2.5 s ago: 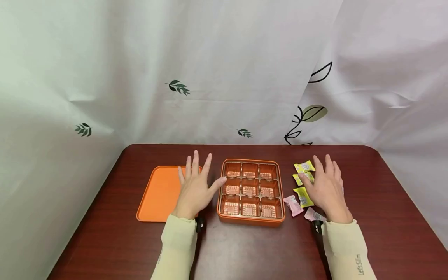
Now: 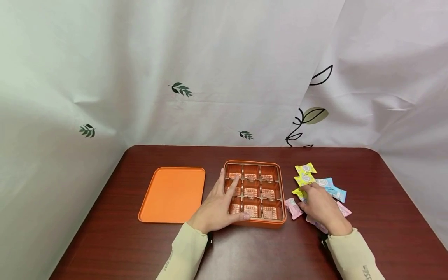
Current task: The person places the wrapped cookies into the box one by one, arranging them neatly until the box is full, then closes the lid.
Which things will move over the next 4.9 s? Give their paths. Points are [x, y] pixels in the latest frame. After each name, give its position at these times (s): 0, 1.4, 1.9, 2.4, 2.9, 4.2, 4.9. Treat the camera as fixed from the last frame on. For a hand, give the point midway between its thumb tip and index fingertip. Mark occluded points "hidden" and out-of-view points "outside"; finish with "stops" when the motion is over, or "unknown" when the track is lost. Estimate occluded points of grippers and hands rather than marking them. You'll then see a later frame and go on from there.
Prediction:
yellow wrapped cookie: [301, 194] [300, 184] [297, 175] [295, 170] [292, 168] [281, 168] [274, 171]
right hand: [300, 199] [302, 184] [300, 176] [294, 173] [294, 170] [283, 170] [275, 171]

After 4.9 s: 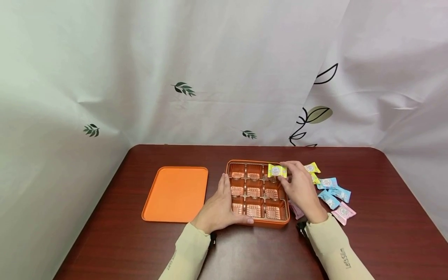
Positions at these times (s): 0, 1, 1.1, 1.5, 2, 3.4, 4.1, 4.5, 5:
right hand: [279, 171] [271, 176] [271, 177] [272, 177] [274, 178] [293, 170] [307, 178] [309, 181] [310, 183]

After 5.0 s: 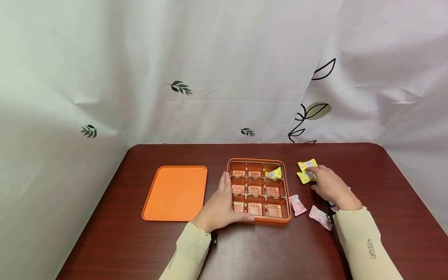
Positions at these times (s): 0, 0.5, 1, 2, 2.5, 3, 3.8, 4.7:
yellow wrapped cookie: [307, 177] [305, 177] [304, 179] [301, 181] [301, 180] [299, 173] [296, 166] [276, 164]
right hand: [309, 180] [307, 181] [307, 182] [302, 185] [302, 183] [301, 174] [299, 167] [279, 166]

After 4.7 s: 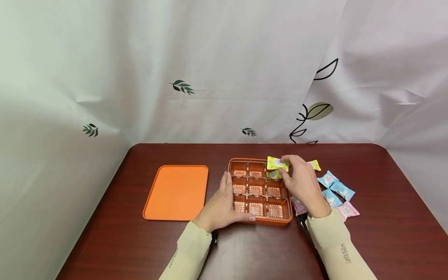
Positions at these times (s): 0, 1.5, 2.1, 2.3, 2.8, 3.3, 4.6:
yellow wrapped cookie: [278, 164] [267, 168] [259, 169] [256, 169] [254, 172] stops
right hand: [280, 166] [267, 170] [260, 168] [259, 167] [253, 173] [255, 178] [253, 174]

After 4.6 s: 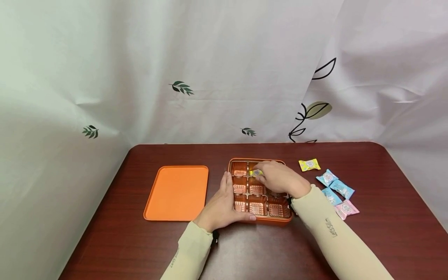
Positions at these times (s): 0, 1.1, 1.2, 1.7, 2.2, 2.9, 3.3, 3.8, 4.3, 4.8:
right hand: [253, 173] [289, 161] [292, 161] [304, 163] [309, 165] [311, 168] stops

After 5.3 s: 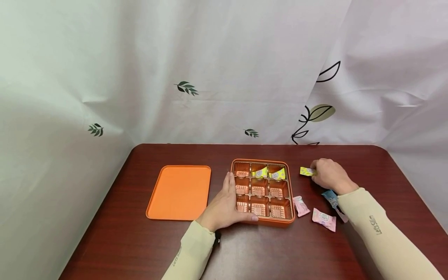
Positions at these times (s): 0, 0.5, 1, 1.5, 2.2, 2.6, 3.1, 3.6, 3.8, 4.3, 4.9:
yellow wrapped cookie: [308, 172] [306, 167] [302, 163] [296, 161] [283, 160] [273, 162] [263, 167] [253, 168] [251, 169] [245, 170] [243, 173]
right hand: [313, 174] [310, 169] [306, 165] [300, 162] [286, 161] [275, 163] [262, 168] [252, 169] [250, 170] [245, 170] [240, 174]

